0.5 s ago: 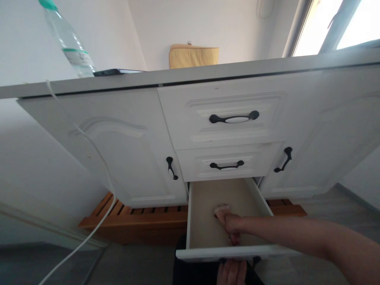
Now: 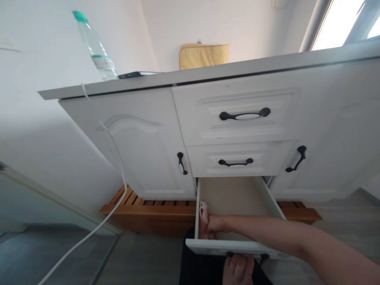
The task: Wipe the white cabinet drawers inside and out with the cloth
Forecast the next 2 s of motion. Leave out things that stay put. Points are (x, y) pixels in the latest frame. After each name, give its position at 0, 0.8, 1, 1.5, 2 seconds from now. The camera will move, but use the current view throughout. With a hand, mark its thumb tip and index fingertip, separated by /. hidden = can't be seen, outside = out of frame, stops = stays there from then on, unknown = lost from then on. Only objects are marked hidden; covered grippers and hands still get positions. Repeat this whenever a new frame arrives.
white cloth with red print: hidden (182, 239) (204, 241) (253, 251) (313, 263)

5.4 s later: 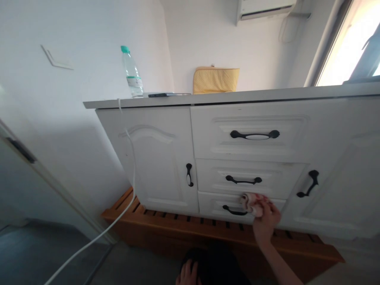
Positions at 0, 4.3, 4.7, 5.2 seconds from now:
white cloth with red print: (252, 203) hidden outside outside
white drawer with black handle: (243, 178) (258, 220) (263, 236) (263, 236)

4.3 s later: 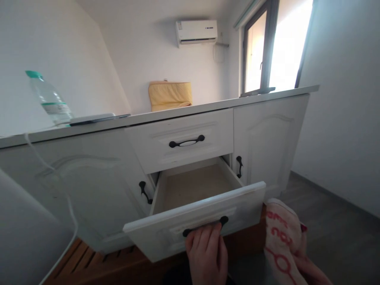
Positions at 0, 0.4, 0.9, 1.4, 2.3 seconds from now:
white cloth with red print: hidden (282, 258) (271, 273) (276, 277) (284, 271)
white drawer with black handle: (199, 210) (202, 221) stops
left hand: (216, 237)/(221, 225) outside/(238, 259) outside/(251, 251) outside/(257, 253) outside

